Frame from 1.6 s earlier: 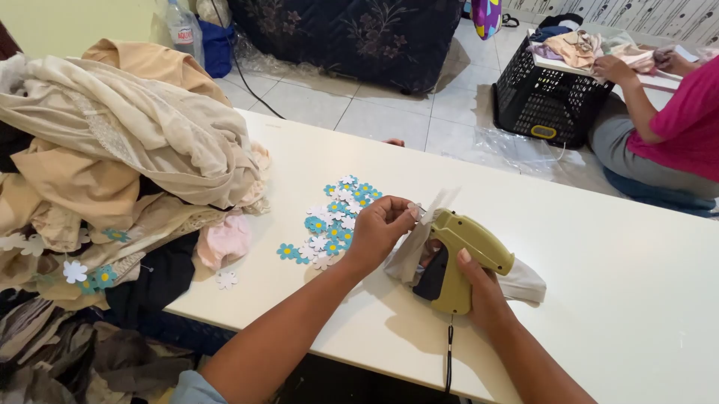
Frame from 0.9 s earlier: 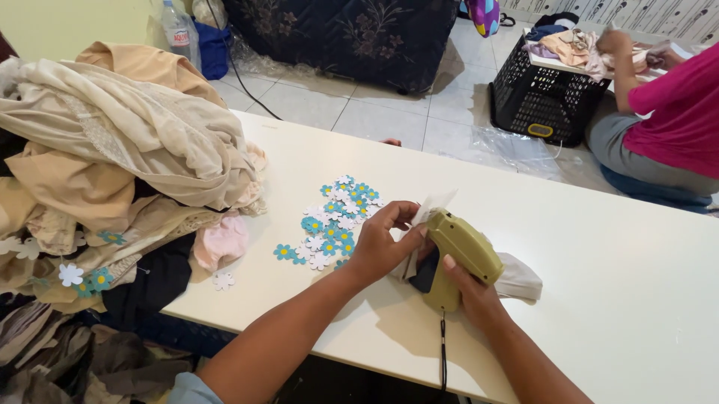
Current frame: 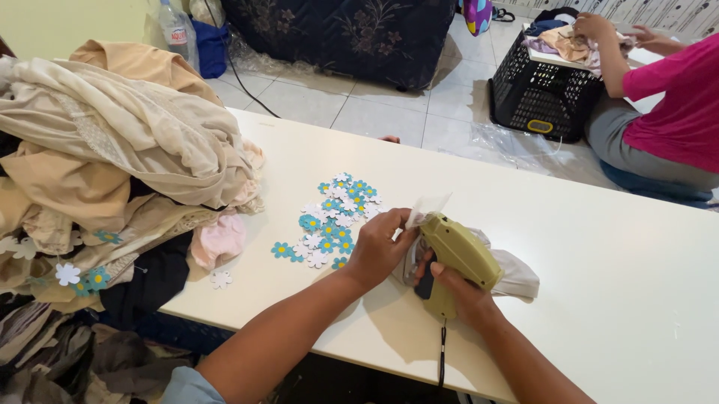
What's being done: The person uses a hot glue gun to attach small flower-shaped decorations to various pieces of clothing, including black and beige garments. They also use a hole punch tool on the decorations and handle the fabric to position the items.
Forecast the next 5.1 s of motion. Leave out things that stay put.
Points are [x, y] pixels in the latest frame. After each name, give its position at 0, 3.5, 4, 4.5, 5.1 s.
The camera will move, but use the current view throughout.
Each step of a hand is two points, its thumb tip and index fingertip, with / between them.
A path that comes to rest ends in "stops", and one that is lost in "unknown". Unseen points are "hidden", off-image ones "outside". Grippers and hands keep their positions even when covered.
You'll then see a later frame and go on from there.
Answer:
olive-green tagging gun: [455, 260] hidden hidden hidden [531, 282]
black garment: hidden outside outside [124, 371] [378, 341]
left hand: [414, 227]/[414, 219] [175, 401]/[162, 390] [170, 370]/[165, 365] [102, 339]/[114, 326] [423, 283]/[413, 263]

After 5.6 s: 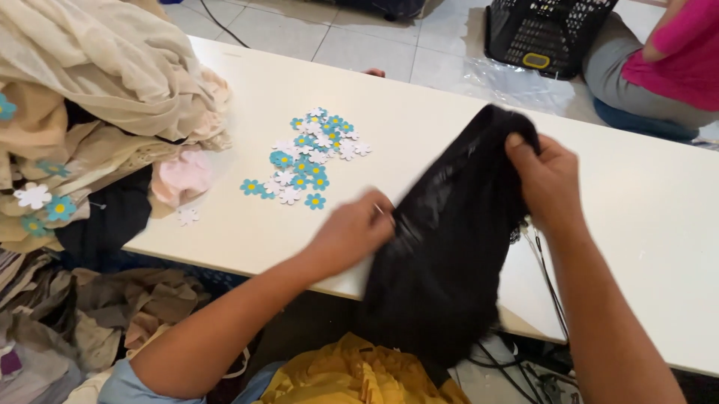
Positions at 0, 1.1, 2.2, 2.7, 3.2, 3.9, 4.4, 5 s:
olive-green tagging gun: hidden [491, 191] [495, 221] [553, 169] [516, 165] stops
black garment: [449, 241] [451, 268] [442, 279] [467, 250] [469, 239] [464, 257] [463, 239] [433, 233]
left hand: [390, 223]/[388, 213] [388, 206]/[390, 193] [435, 164]/[428, 158] [395, 159]/[389, 154] [398, 154]/[401, 142] [409, 157]/[410, 154] [398, 143]/[401, 140] [375, 119]/[378, 122]
right hand: [509, 133]/[510, 152] [478, 157]/[486, 145] [490, 237]/[468, 215] [561, 190]/[495, 175] [506, 183]/[537, 168] [420, 172]/[422, 168] [571, 192]/[585, 166] [481, 250]/[471, 225]

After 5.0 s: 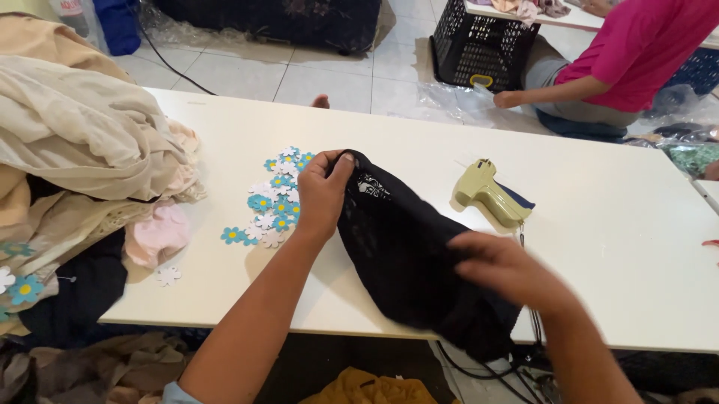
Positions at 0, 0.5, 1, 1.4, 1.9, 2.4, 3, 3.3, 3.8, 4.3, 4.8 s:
olive-green tagging gun: [490, 193] [490, 193] [480, 184] [561, 157] [447, 249] [442, 249] [437, 246] [424, 239] [404, 240] [412, 237] [408, 233]
black garment: [418, 258] [454, 251] [457, 252] [455, 252] [490, 257] [494, 257] [497, 256] [493, 255] [493, 257] [485, 247] [484, 248]
left hand: [350, 156]/[352, 158] [384, 201]/[383, 211] [382, 212]/[386, 208] [386, 209]/[388, 212] [384, 205]/[383, 210] [384, 203]/[384, 206] [388, 203]/[390, 197] [393, 199]/[385, 186] [400, 210]/[396, 185] [337, 186]/[328, 187] [285, 214]/[286, 208]
right hand: [465, 268]/[452, 245] [492, 212]/[494, 201] [478, 198]/[505, 180] [557, 164]/[551, 167] [453, 248]/[420, 245] [448, 247]/[417, 246] [443, 248]/[412, 238] [432, 249]/[408, 224] [432, 246]/[430, 215] [422, 245]/[429, 231] [421, 245]/[426, 229]

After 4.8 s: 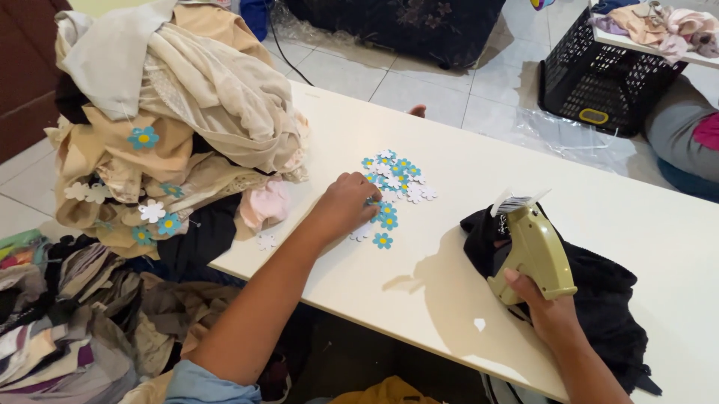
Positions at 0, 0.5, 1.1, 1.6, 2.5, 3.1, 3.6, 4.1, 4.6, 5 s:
left hand: [375, 208]/[377, 203] [390, 231]/[388, 206] [380, 208]/[380, 188] [406, 177]/[400, 167] [394, 163]/[400, 165] [394, 204]/[391, 191] [376, 181]/[375, 184] [377, 200]/[383, 190] [363, 175]/[378, 162] [361, 176]/[383, 168]
right hand: [509, 272]/[516, 257] [507, 271]/[512, 269] [508, 272]/[515, 258] [507, 274]/[513, 252] [508, 272]/[512, 257] [508, 273]/[513, 258] [509, 273]/[515, 264] [510, 273]/[513, 271] [509, 271]/[515, 278] [509, 272]/[515, 272]

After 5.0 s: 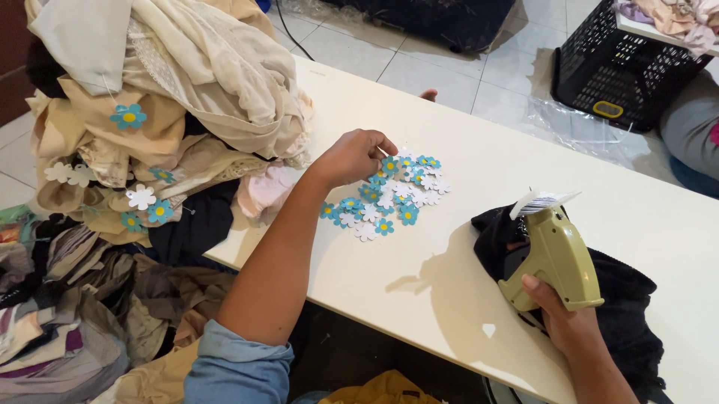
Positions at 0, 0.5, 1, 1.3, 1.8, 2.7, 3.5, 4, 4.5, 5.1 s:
olive-green tagging gun: [555, 259] [557, 260] [559, 260] [558, 260] [554, 258] [554, 260] [553, 260] [552, 260] [553, 258] [492, 248]
small white paper flower: hidden hidden hidden hidden hidden hidden [387, 257] [401, 271] stops
blue paper flower with white back: hidden hidden hidden hidden hidden hidden [370, 187] [368, 178] [360, 182] [384, 223]
left hand: [371, 167]/[394, 158] [383, 161]/[385, 160] [384, 207]/[384, 172] [382, 189]/[382, 180] [340, 216]/[338, 199] [376, 213]/[379, 180] [367, 196]/[376, 195] [373, 179]/[373, 194] [368, 185]/[375, 169] [400, 265]/[397, 252]
right hand: [526, 277]/[531, 276] [528, 277]/[533, 271] [528, 276]/[534, 268] [528, 275]/[530, 249] [527, 277]/[535, 275] [525, 276]/[529, 264] [524, 276]/[529, 268] [523, 277]/[528, 275] [526, 274]/[536, 262] [498, 274]/[515, 232]

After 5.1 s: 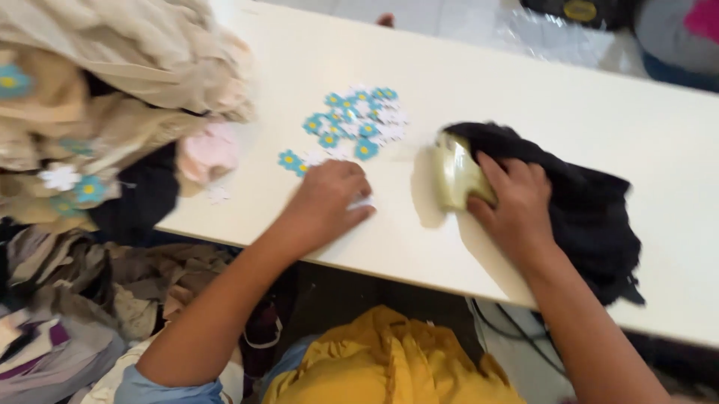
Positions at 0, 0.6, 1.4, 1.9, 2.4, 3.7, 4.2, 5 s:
olive-green tagging gun: [461, 174] [485, 197] stops
red-handled hole punch pliers: hidden [614, 394] outside [608, 362] [536, 188] [400, 129] [417, 129] [392, 133]
blue paper flower with white back: [344, 166] [376, 205] [367, 201] [394, 165] [432, 113] hidden [356, 82] [341, 78]
left hand: [368, 208]/[363, 195] [373, 209]/[373, 200] [372, 203]/[369, 197] [356, 196]/[362, 186] [442, 161]/[445, 125] [353, 125]/[389, 133] [354, 91]/[358, 74] [338, 86]/[333, 58]
right hand: [470, 200]/[482, 154] outside/[646, 396] outside unknown

